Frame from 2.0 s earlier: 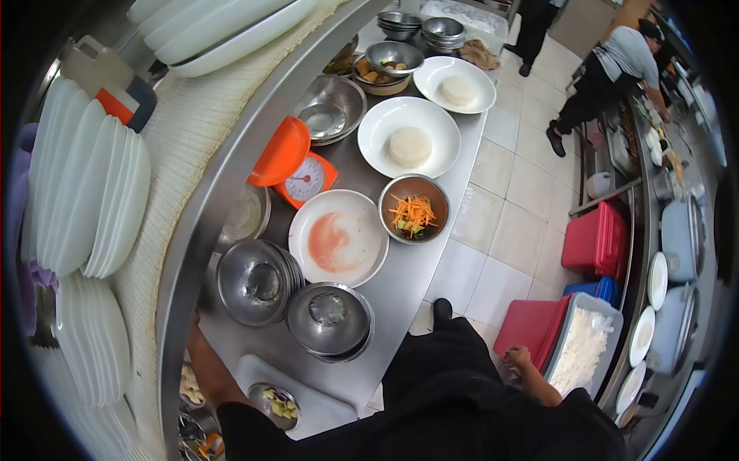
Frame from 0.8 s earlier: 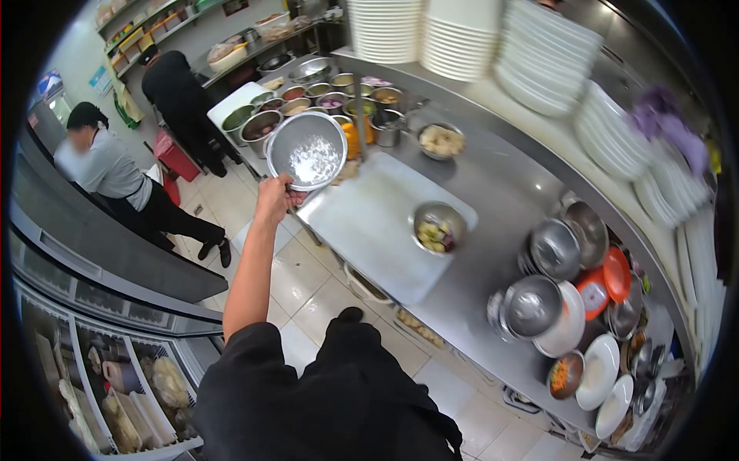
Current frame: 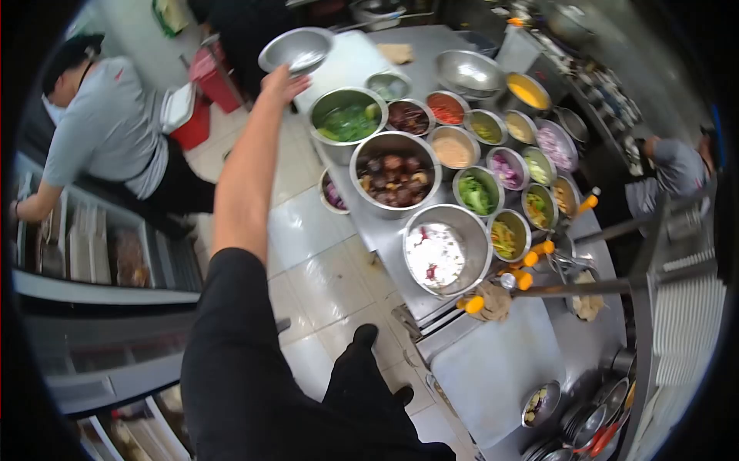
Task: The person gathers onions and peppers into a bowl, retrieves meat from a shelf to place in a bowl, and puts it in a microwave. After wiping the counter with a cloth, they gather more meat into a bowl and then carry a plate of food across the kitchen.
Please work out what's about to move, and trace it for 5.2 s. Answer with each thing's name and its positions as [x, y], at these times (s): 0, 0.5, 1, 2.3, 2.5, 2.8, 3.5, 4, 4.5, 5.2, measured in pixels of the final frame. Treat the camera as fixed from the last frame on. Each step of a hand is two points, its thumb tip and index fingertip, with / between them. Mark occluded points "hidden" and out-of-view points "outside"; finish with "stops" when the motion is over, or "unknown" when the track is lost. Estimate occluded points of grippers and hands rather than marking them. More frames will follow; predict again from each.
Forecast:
steel bowl with white starch residue: [297, 52] [330, 56] [330, 56] hidden hidden hidden hidden hidden hidden hidden
glass refrigerator door: [115, 360] [120, 338] [173, 325] hidden hidden hidden outside stops
square white dish of peppers and meat: [597, 454] [597, 454] [597, 454] [597, 454] [597, 454] [597, 454] outside hidden hidden hidden
left hand: [289, 59]/[292, 67] [281, 276]/[269, 270] [264, 338]/[257, 329] outside outside outside outside outside outside outside
right hand: [460, 395]/[457, 393] [472, 403]/[468, 402] [424, 447]/[419, 445] outside outside outside outside outside outside unknown

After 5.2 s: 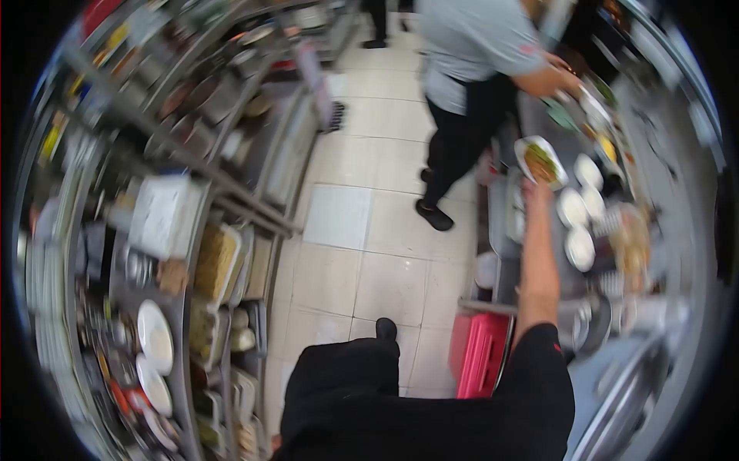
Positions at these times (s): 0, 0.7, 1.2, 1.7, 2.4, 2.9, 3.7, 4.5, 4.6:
white plate with rice mound: [155, 337] [155, 337] [156, 340] [124, 326] [110, 287] stops
white plate with rice mound: [154, 384] [154, 384] [154, 384] [154, 384] [154, 384] [154, 384] [157, 385] [157, 345] [157, 342]
left hand: [285, 422]/[286, 423] [232, 405]/[235, 402] [191, 399]/[195, 396] [216, 406]/[221, 403] [253, 409]/[257, 405] [241, 411]/[246, 408] [171, 399]/[175, 401] [161, 369]/[163, 368] [162, 367]/[163, 365]
right hand: [535, 173]/[536, 168] [338, 263]/[342, 258] [177, 330]/[179, 322] [143, 304]/[144, 296] [121, 270]/[122, 271] [126, 283]/[132, 282] [128, 320]/[137, 323] [149, 311]/[148, 310] [151, 309]/[147, 306]

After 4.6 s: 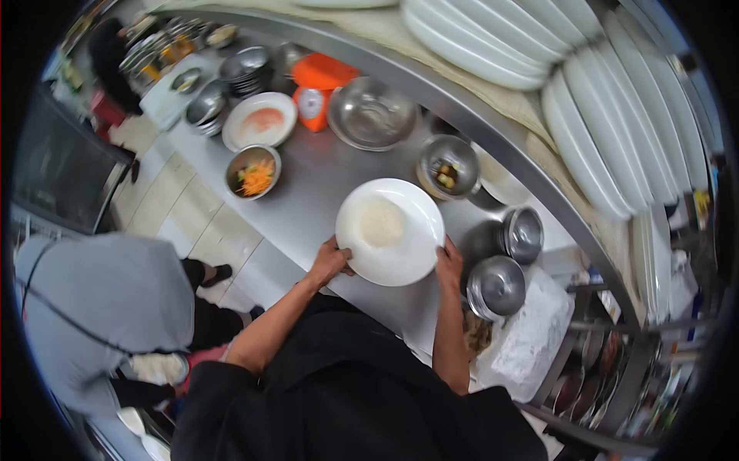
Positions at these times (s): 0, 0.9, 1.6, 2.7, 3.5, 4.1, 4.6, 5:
white plate with rice mound: [390, 232] [386, 207] [375, 217] stops
left hand: [351, 251]/[353, 237] [277, 338]/[283, 332] [303, 375]/[302, 379] unknown
right hand: [439, 247]/[445, 233] [406, 241]/[417, 234] [365, 226]/[373, 211] [289, 315]/[290, 310] [301, 318]/[301, 314] [300, 316]/[301, 313] [302, 322]/[304, 316] [323, 328]/[326, 323]

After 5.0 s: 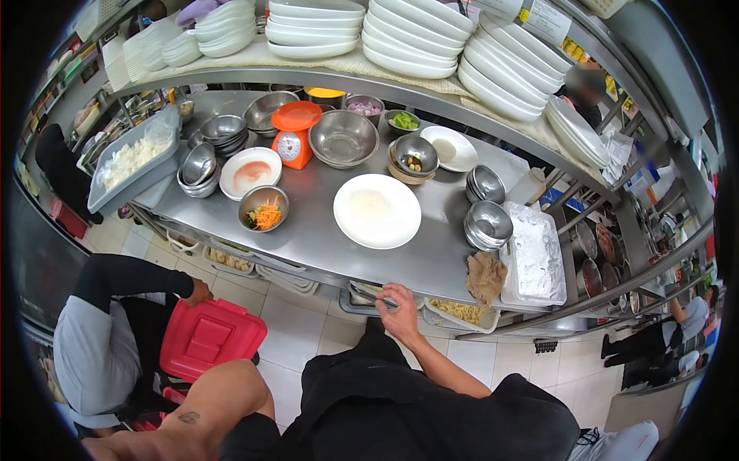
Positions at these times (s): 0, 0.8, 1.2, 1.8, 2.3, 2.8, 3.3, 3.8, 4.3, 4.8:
steel bowl of shredded carrots and vegetables: [263, 210] [263, 210] [263, 210] [263, 210] [263, 210] [263, 210] [263, 210] [267, 217] [304, 229] [331, 222]
right hand: [380, 301]/[380, 294] [416, 272]/[417, 266] [443, 250]/[445, 244] [438, 249]/[439, 243] [406, 228]/[405, 224] [346, 226]/[345, 222] [363, 245]/[362, 240] [320, 239]/[323, 229] [377, 250]/[373, 243] [409, 272]/[411, 256]

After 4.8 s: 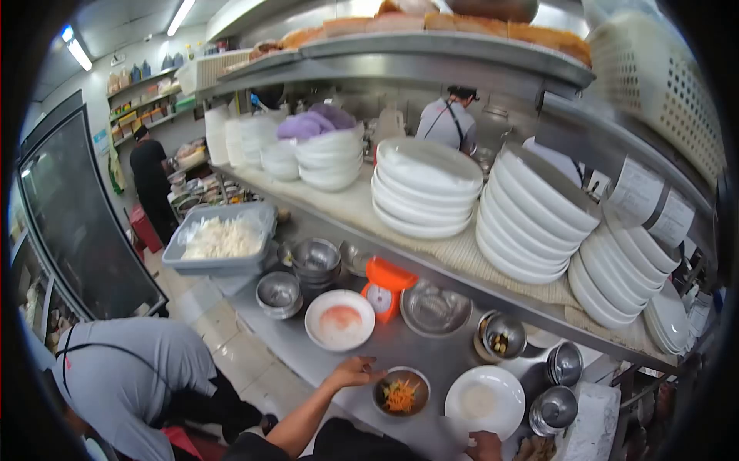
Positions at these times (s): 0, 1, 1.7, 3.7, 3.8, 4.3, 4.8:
plain steel mixing bowl: [491, 9] [517, 14] [536, 25] hidden hidden hidden hidden
chunk of cooked pork belly: hidden hidden [243, 39] [352, 304] stops
chunk of cooked pork belly: hidden hidden hidden hidden [511, 277] [358, 322] [355, 321]
left hand: [383, 368]/[374, 361] [416, 16]/[411, 10] [221, 36]/[255, 23] [336, 297]/[346, 278] [329, 292]/[331, 276] [350, 333]/[352, 320] [348, 323]/[351, 307]
right hand: [460, 449]/[468, 434] outside [517, 8]/[530, 13] [534, 143]/[535, 112] [467, 278]/[497, 242] [346, 326]/[361, 306] [380, 285]/[387, 258]

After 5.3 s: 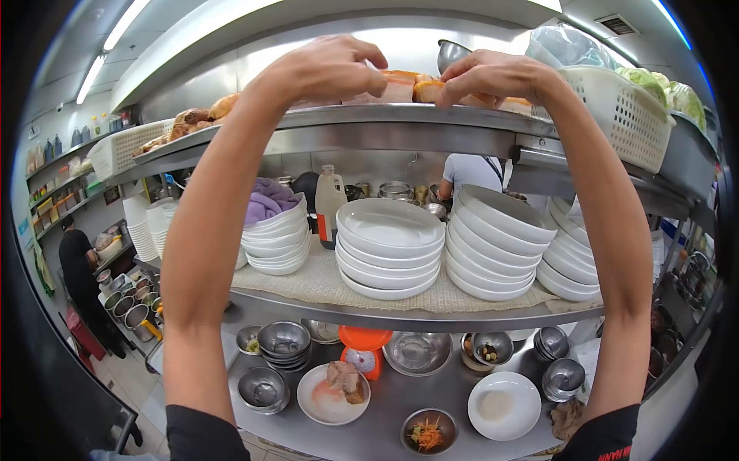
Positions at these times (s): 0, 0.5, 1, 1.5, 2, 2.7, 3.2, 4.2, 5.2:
chunk of cooked pork belly: [436, 91] [451, 94] [488, 50] [257, 75] [280, 371] [312, 377] [303, 374] stops
chunk of cooked pork belly: hidden hidden hidden [442, 90] hidden hidden [328, 385] [317, 392] [317, 392]
left hand: [375, 82]/[370, 68] [376, 94]/[378, 77] [398, 55]/[405, 27] [260, 70]/[249, 45] [267, 362]/[281, 351] [322, 386]/[294, 367] [343, 409]/[323, 387] [230, 188]/[218, 159] [349, 85]/[357, 72]
right hand: [442, 101]/[456, 95] [436, 81]/[459, 93] [504, 8]/[471, 25] [455, 90]/[447, 80] [460, 109]/[453, 93] [504, 265]/[497, 174] [318, 393]/[336, 375] [421, 102]/[412, 75] [393, 102]/[407, 94]

